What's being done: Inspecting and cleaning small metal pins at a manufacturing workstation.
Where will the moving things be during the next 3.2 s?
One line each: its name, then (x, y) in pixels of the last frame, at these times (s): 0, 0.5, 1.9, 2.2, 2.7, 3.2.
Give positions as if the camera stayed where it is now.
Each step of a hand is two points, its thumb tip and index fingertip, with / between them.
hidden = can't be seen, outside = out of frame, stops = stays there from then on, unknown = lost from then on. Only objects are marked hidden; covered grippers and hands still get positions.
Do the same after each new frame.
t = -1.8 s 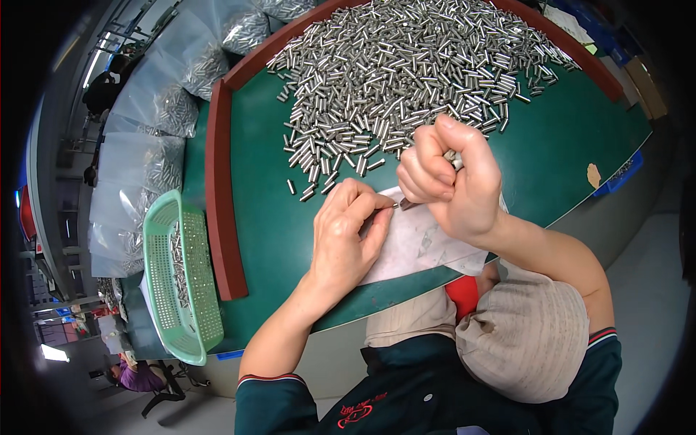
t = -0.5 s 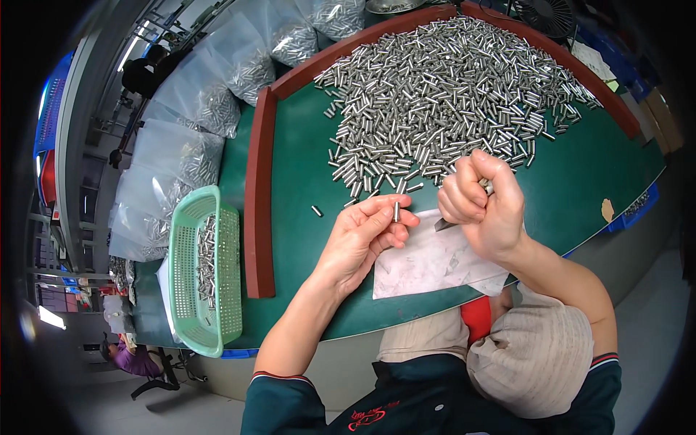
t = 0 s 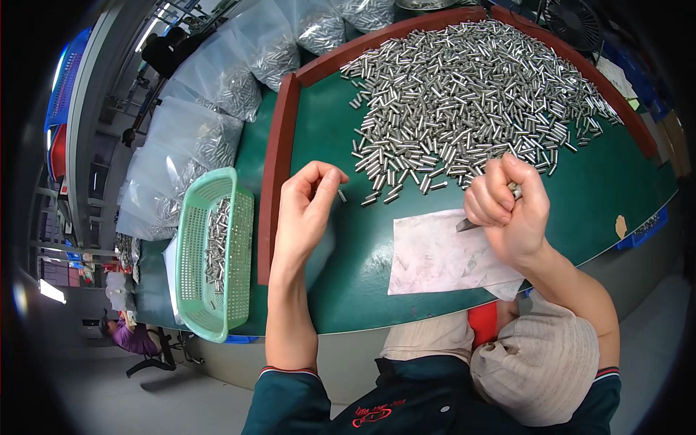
metal scraper blade with wrapped handle: (487, 209) hidden hidden (478, 215) stops
small steel pin: (341, 196) (340, 194) (439, 231) (440, 231) (438, 229) (415, 207)
left hand: (337, 177)/(343, 187) (344, 199)/(341, 195) (432, 235)/(424, 234) (432, 236)/(424, 234) (434, 232)/(426, 235) (409, 203)/(414, 207)

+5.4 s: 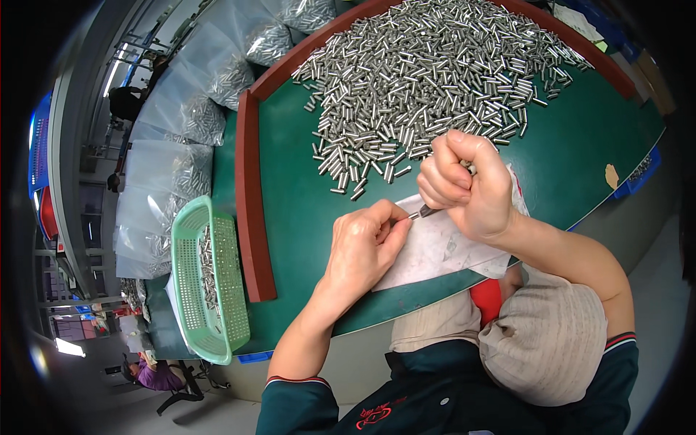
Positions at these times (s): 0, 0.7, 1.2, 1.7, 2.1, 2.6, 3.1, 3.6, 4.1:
small steel pin: (414, 215) (414, 216) (412, 216) (381, 198) (380, 199) hidden hidden hidden hidden
small steel pin: (337, 191) (337, 191) (337, 191) (337, 191) (337, 191) (340, 191) (331, 187) (409, 213) (408, 214)
left hand: (400, 224)/(394, 223) (401, 225)/(395, 226) (400, 221)/(395, 223) (372, 199)/(380, 195) (370, 192)/(389, 186) (329, 193)/(320, 197) (327, 194)/(318, 201) (397, 221)/(391, 219) (394, 221)/(390, 219)
right hand: (449, 129)/(468, 181) (443, 136)/(465, 186) (425, 158)/(451, 200) (433, 149)/(457, 194) (438, 139)/(460, 186) (441, 135)/(464, 184) (438, 135)/(462, 183) (452, 126)/(468, 177) (444, 134)/(462, 183)

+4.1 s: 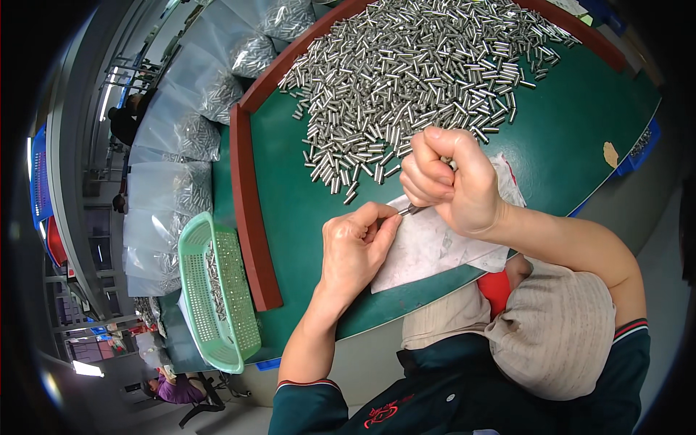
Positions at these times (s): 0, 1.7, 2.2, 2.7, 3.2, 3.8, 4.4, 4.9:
small steel pin: (403, 212) (345, 201) hidden hidden hidden hidden hidden hidden
small steel pin: (350, 198) (350, 198) (350, 198) (349, 198) (408, 213) (407, 214) (405, 214) (375, 201)
left hand: (390, 220)/(386, 218) (330, 188)/(349, 186) (346, 201)/(339, 202) (345, 206)/(334, 203) (395, 223)/(389, 222) (394, 224)/(388, 223) (397, 220)/(393, 220) (370, 207)/(369, 211)

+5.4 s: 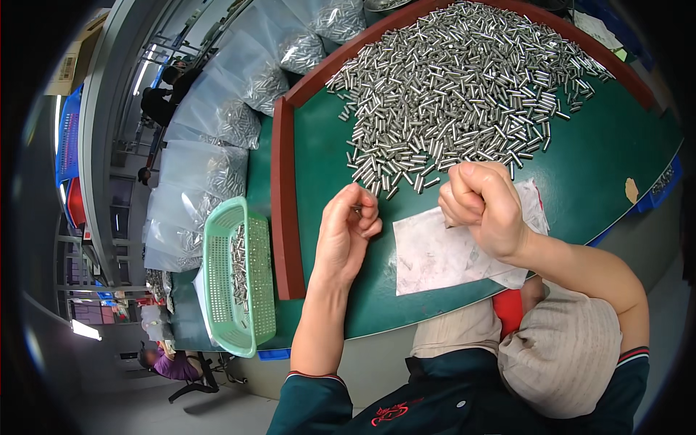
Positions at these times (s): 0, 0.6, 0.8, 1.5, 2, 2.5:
small steel pin: (391, 192) (397, 195) (437, 235) (436, 226) stops
left hand: (351, 187)/(364, 202) (389, 200)/(383, 199) (426, 234)/(424, 228) stops
right hand: (460, 164)/(482, 208) (463, 160)/(483, 205) (461, 157)/(480, 204) (460, 157)/(482, 202) (471, 152)/(488, 202) (461, 157)/(483, 204)

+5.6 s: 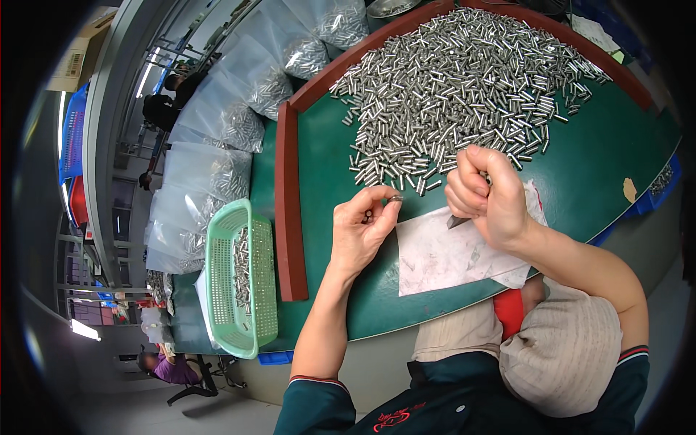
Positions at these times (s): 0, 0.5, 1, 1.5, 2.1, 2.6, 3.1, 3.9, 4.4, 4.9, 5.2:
small steel pin: (396, 199) (392, 193) (375, 190) (378, 186) (383, 191) (386, 196) (389, 195) (375, 202) hidden hidden hidden
left hand: (394, 204)/(391, 197) (390, 199)/(390, 192) (367, 185)/(375, 195) (375, 189)/(378, 200) (422, 385)/(439, 372) (380, 196)/(392, 192) (377, 195)/(397, 193) (365, 193)/(381, 194) (197, 253)/(200, 249) (357, 182)/(356, 177) (373, 183)/(372, 179)

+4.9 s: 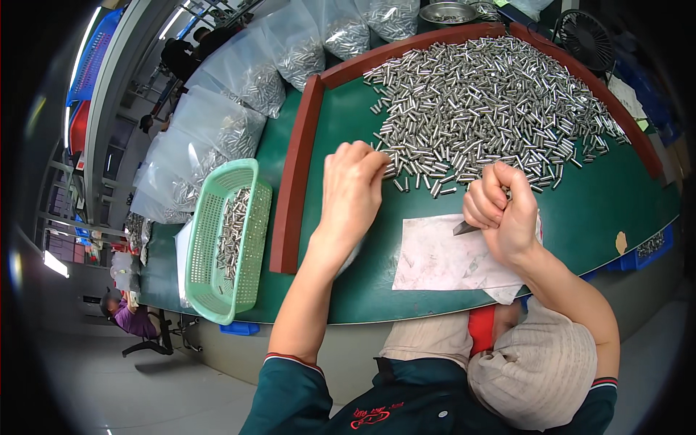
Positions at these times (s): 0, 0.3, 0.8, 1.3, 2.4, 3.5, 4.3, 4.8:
metal scraper blade with wrapped handle: (482, 213) (483, 214) (483, 213) (483, 213) hidden (482, 211) (499, 229) (497, 253)
left hand: (379, 170)/(379, 165) (392, 175)/(392, 171) (398, 178)/(395, 177) (382, 163)/(382, 158) (385, 140)/(382, 140) (382, 136)/(380, 136) (367, 145)/(368, 146) (366, 145)/(362, 141)

